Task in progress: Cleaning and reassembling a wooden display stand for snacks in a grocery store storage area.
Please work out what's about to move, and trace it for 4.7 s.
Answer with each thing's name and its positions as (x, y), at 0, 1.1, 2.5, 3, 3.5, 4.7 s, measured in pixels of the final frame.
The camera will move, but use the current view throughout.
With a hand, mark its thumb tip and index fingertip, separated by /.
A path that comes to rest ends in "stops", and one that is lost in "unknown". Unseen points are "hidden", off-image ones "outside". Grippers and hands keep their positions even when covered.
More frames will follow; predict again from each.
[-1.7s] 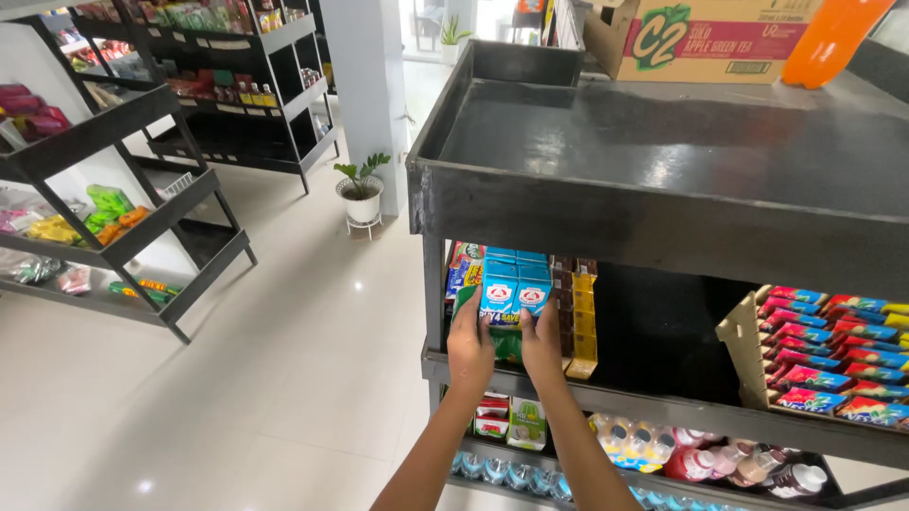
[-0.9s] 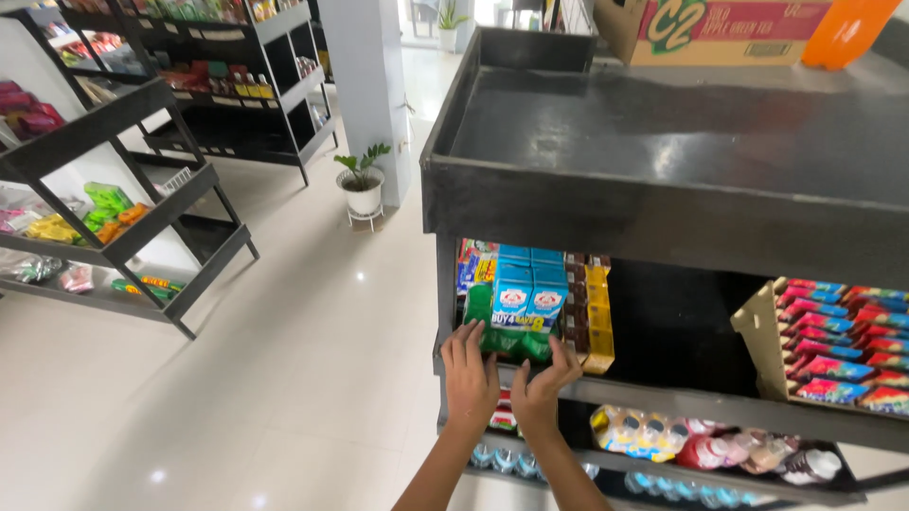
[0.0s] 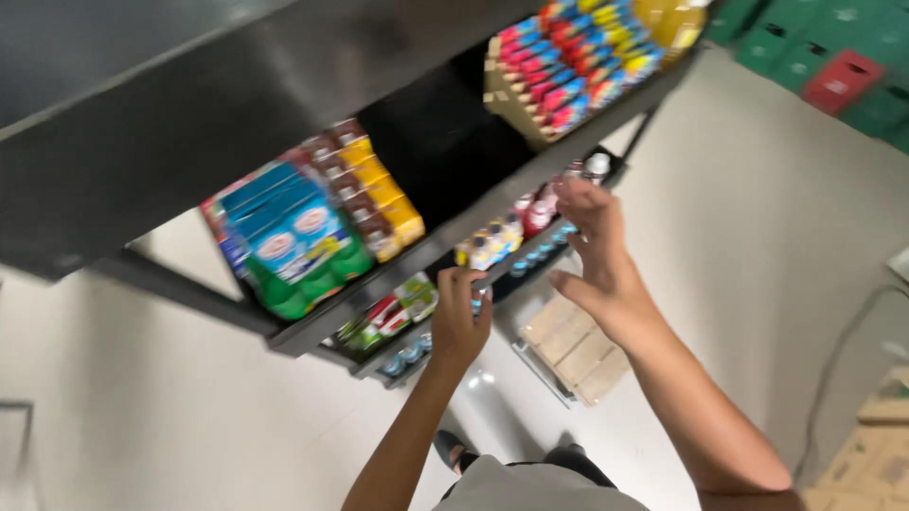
left hand: (488, 295)/(485, 277) outside outside outside outside outside
right hand: (545, 282)/(568, 188) outside unknown

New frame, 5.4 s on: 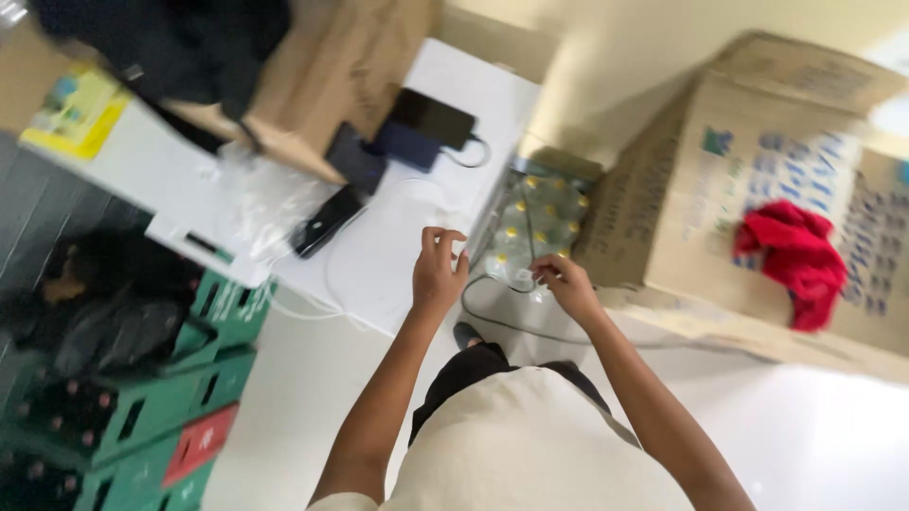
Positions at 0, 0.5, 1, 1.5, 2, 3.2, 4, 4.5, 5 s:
left hand: (463, 256)/(462, 242) (684, 334)/(691, 322) (821, 366)/(832, 361) outside outside outside outside outside outside
right hand: (545, 275)/(534, 268) (719, 342)/(710, 326) (873, 397)/(866, 378) outside outside outside outside outside outside

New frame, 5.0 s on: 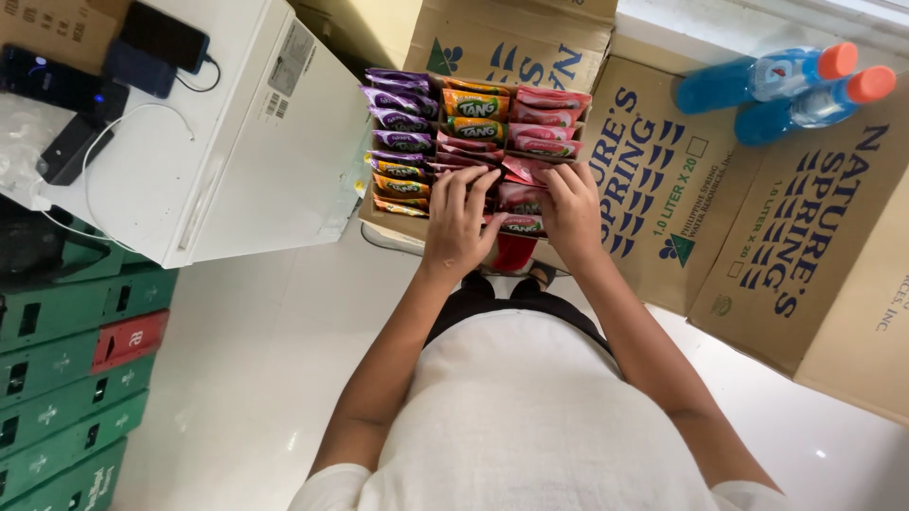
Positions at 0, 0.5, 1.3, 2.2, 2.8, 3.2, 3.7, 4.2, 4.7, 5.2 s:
bunch of pink Tang sachets: (528, 173) (561, 157) (686, 186) (688, 167) stops
pink Tang sachet: (521, 223) (531, 221) (573, 203) (677, 209) (683, 221) (683, 221) (683, 221) (683, 221) hidden hidden
bunch of pink Tang sachets: (547, 121) (547, 121) (547, 121) (547, 121) (522, 112) (521, 110) (534, 119) (616, 125) (716, 208) (738, 189)
bunch of pink Tang sachets: (467, 150) (467, 150) (467, 150) (467, 150) (467, 150) (467, 150) (473, 152) (495, 150) (668, 206) (682, 157)
left hand: (507, 213)/(501, 171) (520, 219)/(516, 196) (558, 198)/(559, 193) (539, 183)/(543, 169) (461, 156)/(460, 107) (466, 154)/(451, 131) (462, 149)/(457, 148) (475, 138)/(480, 140) (671, 186)/(666, 182) (656, 171)/(676, 156)
right hand: (531, 189)/(532, 177) (578, 167)/(570, 176) (670, 216)/(712, 189) (653, 186)/(713, 161) (514, 132)/(533, 98) (524, 110)/(527, 106) (549, 109)/(539, 112) (647, 115)/(639, 125) (740, 201)/(739, 189) (677, 218)/(715, 194)

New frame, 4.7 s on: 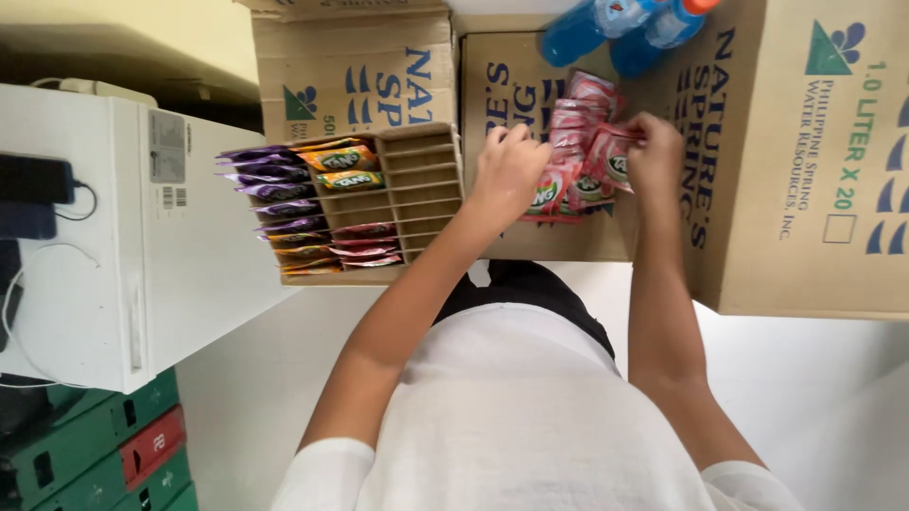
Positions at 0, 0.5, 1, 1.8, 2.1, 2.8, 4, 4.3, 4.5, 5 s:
bunch of pink Tang sachets: (611, 156) (627, 129) (611, 176) stops
bunch of pink Tang sachets: (548, 185) (550, 126) (512, 133) (512, 133) (512, 133) hidden hidden hidden hidden hidden
bunch of orange Tang sachets: (341, 163) (341, 163) (341, 163) (336, 167) (371, 125) (606, 114) (590, 120) stops
bunch of pink Tang sachets: (365, 241) (365, 241) (365, 241) (342, 253) (355, 240) (553, 131) (482, 144) stops
pink Tang sachet: (372, 261) (372, 261) (372, 261) (372, 261) (372, 261) (372, 261) (328, 205) (286, 207) (284, 201) (308, 204)
bunch of orange and purple Tang sachets: (303, 251) (303, 251) (303, 251) (303, 251) (303, 251) (303, 251) (319, 248) (304, 255) (267, 266) (219, 273)
left hand: (547, 161)/(541, 160) (536, 145)/(548, 125) (431, 253)/(415, 223) (316, 247)/(307, 249) (321, 229)/(316, 229) (538, 146)/(538, 106) (299, 272)/(271, 249) (273, 270)/(260, 276) (221, 270)/(209, 279) (189, 280)/(169, 274)
right hand: (631, 141)/(624, 131) (582, 175)/(606, 142) (442, 195)/(431, 192) (316, 175)/(315, 161) (359, 122)/(369, 121) (580, 152)/(607, 117) (291, 216)/(282, 219) (229, 215)/(219, 206) (230, 225)/(206, 201) (268, 223)/(246, 197)

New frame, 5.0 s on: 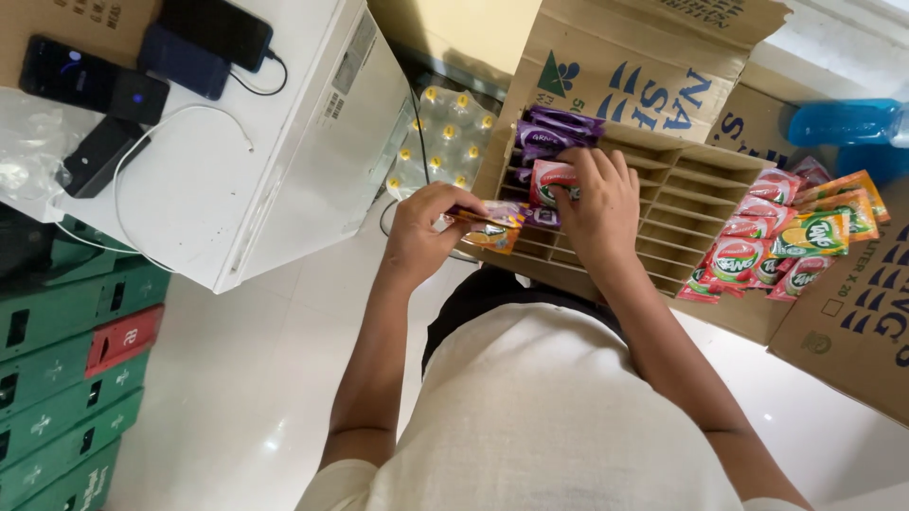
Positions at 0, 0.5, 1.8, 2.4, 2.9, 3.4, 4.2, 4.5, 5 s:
pink Tang sachet: (552, 183) (550, 159) (889, 281) hidden hidden hidden hidden hidden hidden
bunch of orange and purple Tang sachets: (494, 226) (529, 226) (785, 245) (805, 163) (785, 153) (767, 146) stops
bunch of purple Tang sachets: (554, 139) (542, 135) (897, 249) (872, 205) (898, 202) (888, 205) stops
slotted wooden divider slat: hidden hidden (632, 150) (632, 150) (632, 150) (632, 150) (638, 139) (659, 120) (691, 101)
left hand: (488, 225)/(485, 213) (526, 218)/(523, 188) (799, 234)/(814, 214) (814, 206)/(836, 187) (787, 224)/(808, 178) (691, 223)/(709, 220) (566, 125)/(561, 119) (566, 162)/(571, 146) (569, 154)/(568, 160)
right hand: (551, 193)/(562, 162) (557, 156)/(563, 134) outside (844, 239)/(878, 216) (858, 251)/outside (833, 241)/(846, 220) (729, 166)/(721, 163) (754, 179)/(743, 180) (778, 163)/(775, 161)

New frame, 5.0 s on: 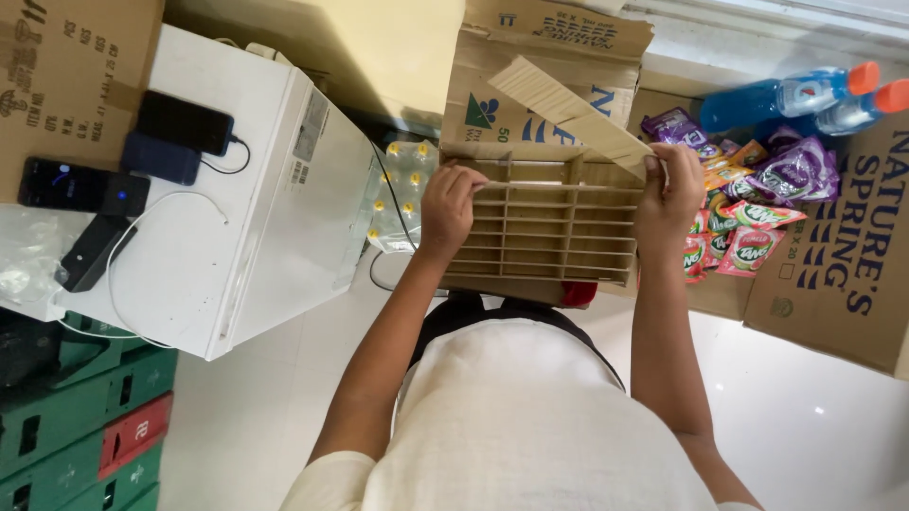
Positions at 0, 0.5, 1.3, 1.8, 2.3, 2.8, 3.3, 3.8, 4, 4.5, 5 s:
slotted wooden divider slat: (575, 116) (588, 127) (532, 137) (516, 129) (535, 134) stops
slotted wooden divider slat: (554, 187) (569, 201) (532, 146) (516, 123) (529, 124) stops
slotted wooden divider slat: (545, 204) (545, 204) (545, 204) (545, 204) (541, 208) (567, 182) (531, 195) (567, 178) (559, 182) (531, 203) (517, 212)
slotted wooden divider slat: (543, 220) (543, 220) (543, 220) (543, 220) (543, 220) (543, 220) (537, 222) (537, 182) (539, 183) (517, 207) (513, 214)
slotted wooden divider slat: (540, 236) (540, 236) (540, 236) (540, 236) (540, 236) (540, 236) (540, 236) (540, 236) (542, 238) (534, 237) (521, 217)
left hand: (484, 178)/(485, 183) (505, 164)/(518, 169) (497, 156)/(488, 156) (487, 202)/(491, 201) (500, 201)/(491, 199) (493, 222)/(488, 222) (485, 222)/(489, 221) (490, 235)/(482, 231) (489, 230)/(486, 235) (472, 227)/(485, 231) (499, 240)/(513, 237)
right hand: (649, 152)/(645, 151) (695, 169)/(691, 159) (587, 88)/(582, 81) (581, 97)/(576, 78) (596, 213)/(590, 210) (647, 195)/(640, 193) (619, 205)/(609, 200) (633, 199)/(639, 195) (628, 197)/(634, 196) (596, 211)/(603, 206) (595, 220)/(589, 214)

